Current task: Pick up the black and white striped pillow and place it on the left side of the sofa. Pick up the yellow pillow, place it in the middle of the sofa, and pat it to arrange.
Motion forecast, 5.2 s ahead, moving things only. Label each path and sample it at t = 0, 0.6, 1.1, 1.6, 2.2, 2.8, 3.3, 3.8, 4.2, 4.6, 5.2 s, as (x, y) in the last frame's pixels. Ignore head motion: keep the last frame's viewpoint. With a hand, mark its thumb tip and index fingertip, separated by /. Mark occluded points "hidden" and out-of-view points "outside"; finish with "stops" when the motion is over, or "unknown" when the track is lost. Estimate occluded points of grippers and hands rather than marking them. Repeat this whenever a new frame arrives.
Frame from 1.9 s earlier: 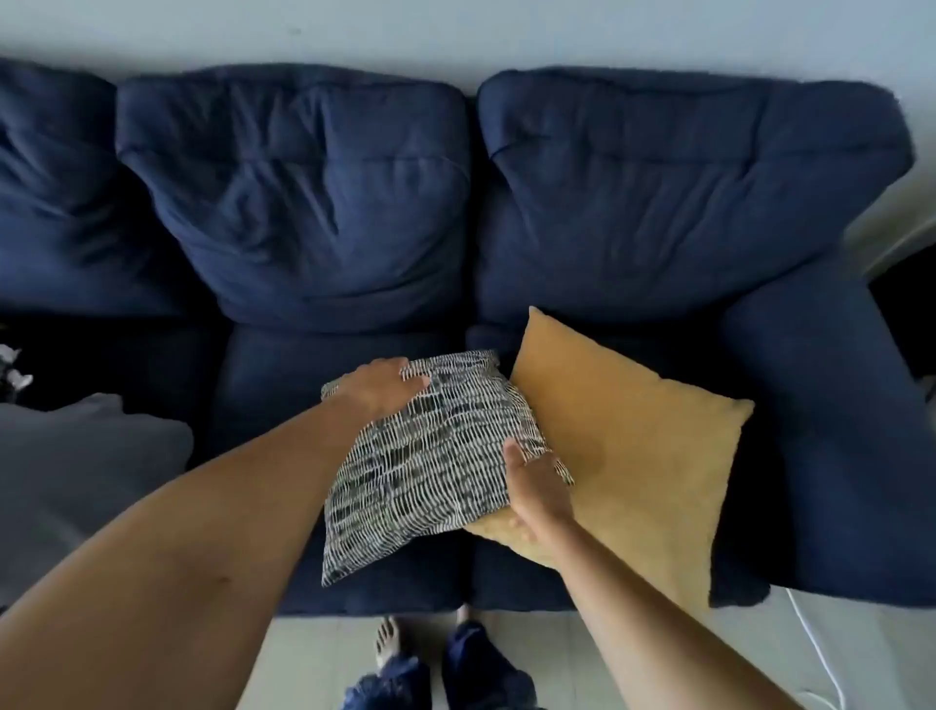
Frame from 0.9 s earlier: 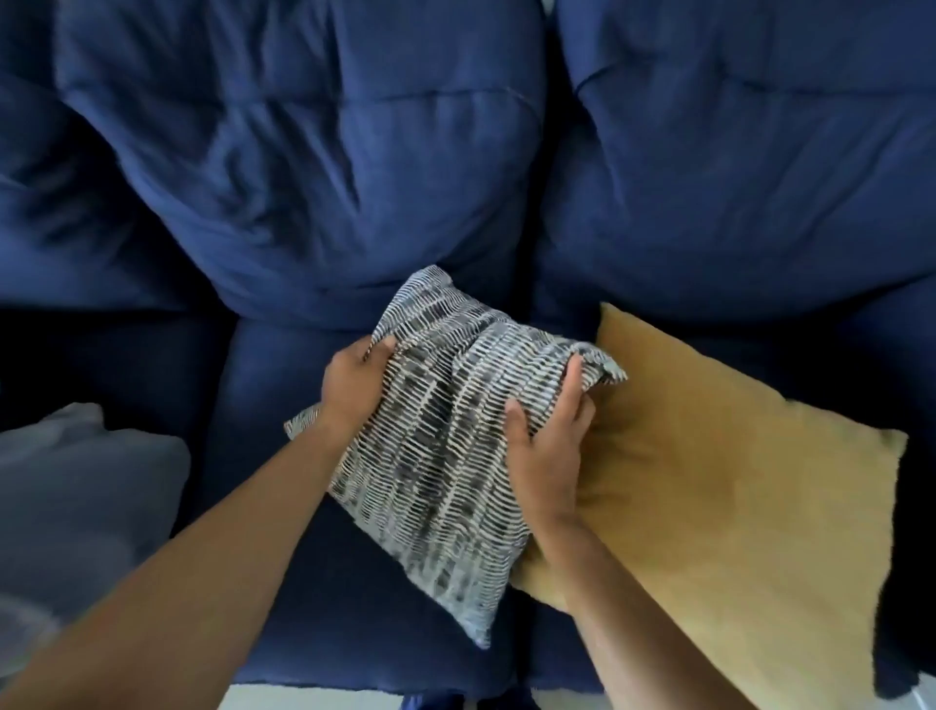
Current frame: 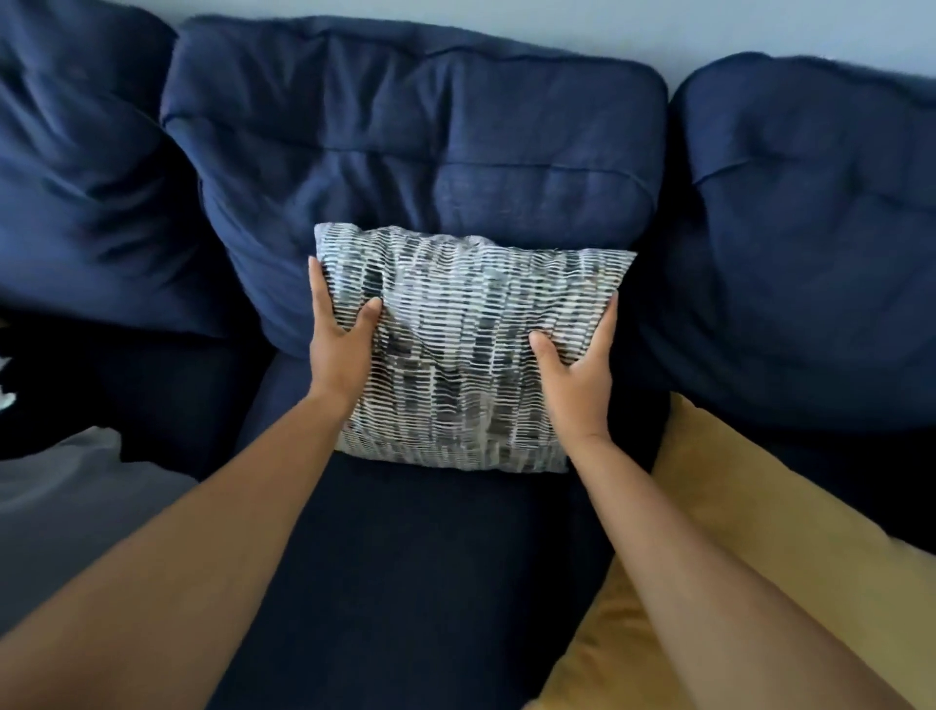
black and white striped pillow: (465, 351) (429, 361) (411, 358) stops
yellow pillow: (753, 615) (753, 615) (753, 615) (693, 637) (736, 571) (759, 386) (748, 426) (765, 422) (775, 394) (770, 394) (778, 419)
left hand: (377, 296)/(312, 256) (334, 304)/(288, 272) (563, 396)/(564, 381) (809, 533)/(703, 469) outside/(824, 471) (892, 413)/(760, 342) (881, 425)/(727, 358) (773, 236)/(773, 243) (772, 221)/(772, 233) (769, 227)/(773, 244) (805, 241)/(803, 243)
right hand: (537, 334)/(612, 294) (516, 341)/(581, 304) (712, 430)/(709, 414) outside outside outside outside outside outside outside outside

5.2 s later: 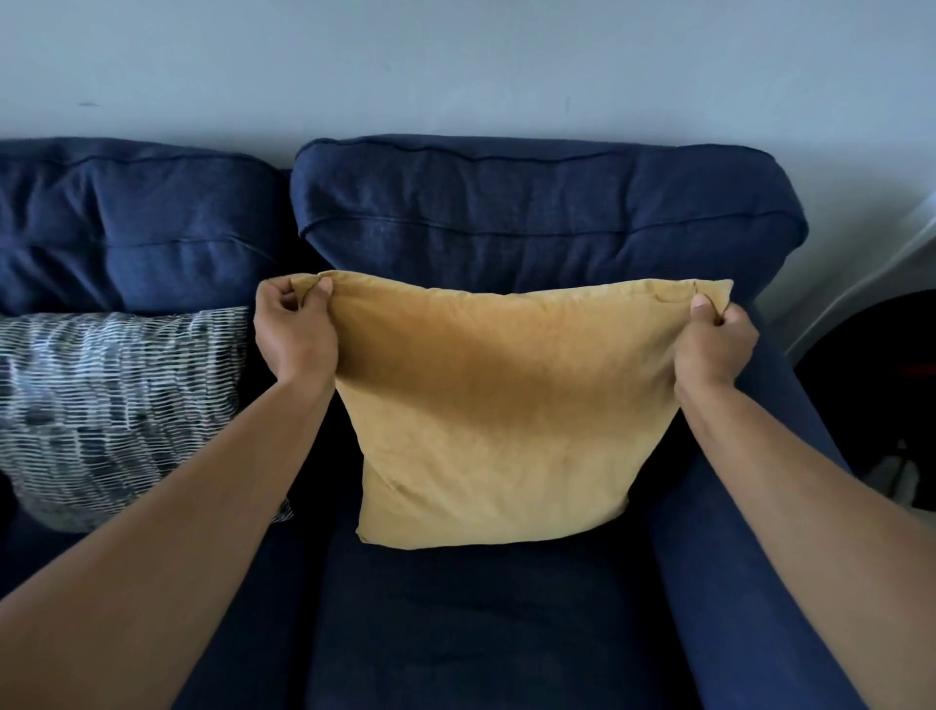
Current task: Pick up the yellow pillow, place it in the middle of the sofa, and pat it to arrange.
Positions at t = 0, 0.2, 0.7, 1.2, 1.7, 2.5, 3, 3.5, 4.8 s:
yellow pillow: (500, 410) (501, 409) (495, 392) (497, 402) (498, 386) (496, 389) (497, 395) (493, 391) (535, 401)
left hand: (316, 276)/(308, 278) (405, 310)/(383, 255) (448, 324)/(431, 279) (460, 311)/(425, 260) (422, 356)/(385, 314) (506, 469)/(478, 411) (430, 404)/(384, 350) (403, 310)/(386, 272) (83, 379)/(54, 334)
right hand: (705, 299)/(690, 304) (661, 293)/(695, 270) (565, 312)/(578, 273) (585, 301)/(622, 260) (615, 339)/(647, 308) (593, 434)/(632, 399) (599, 395)/(636, 355) (593, 303)/(602, 273) (222, 368)/(258, 349)

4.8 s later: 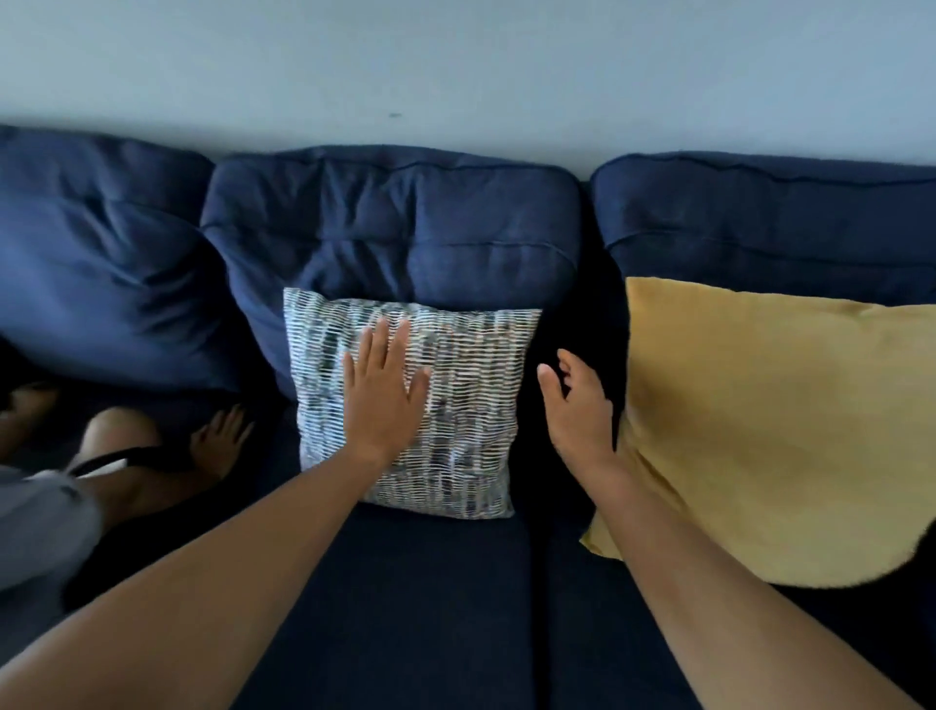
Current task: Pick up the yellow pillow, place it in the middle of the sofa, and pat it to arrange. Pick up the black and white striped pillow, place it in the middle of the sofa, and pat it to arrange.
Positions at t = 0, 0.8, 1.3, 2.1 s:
black and white striped pillow: (409, 407) (411, 398) (421, 392) (396, 381)
left hand: (421, 364)/(397, 320) (310, 312)/(286, 306) (359, 320)/(343, 285) (265, 287)/(248, 279)
right hand: (543, 368)/(557, 353) (510, 340)/(550, 329) (485, 337)/(498, 302) (506, 317)/(538, 298)

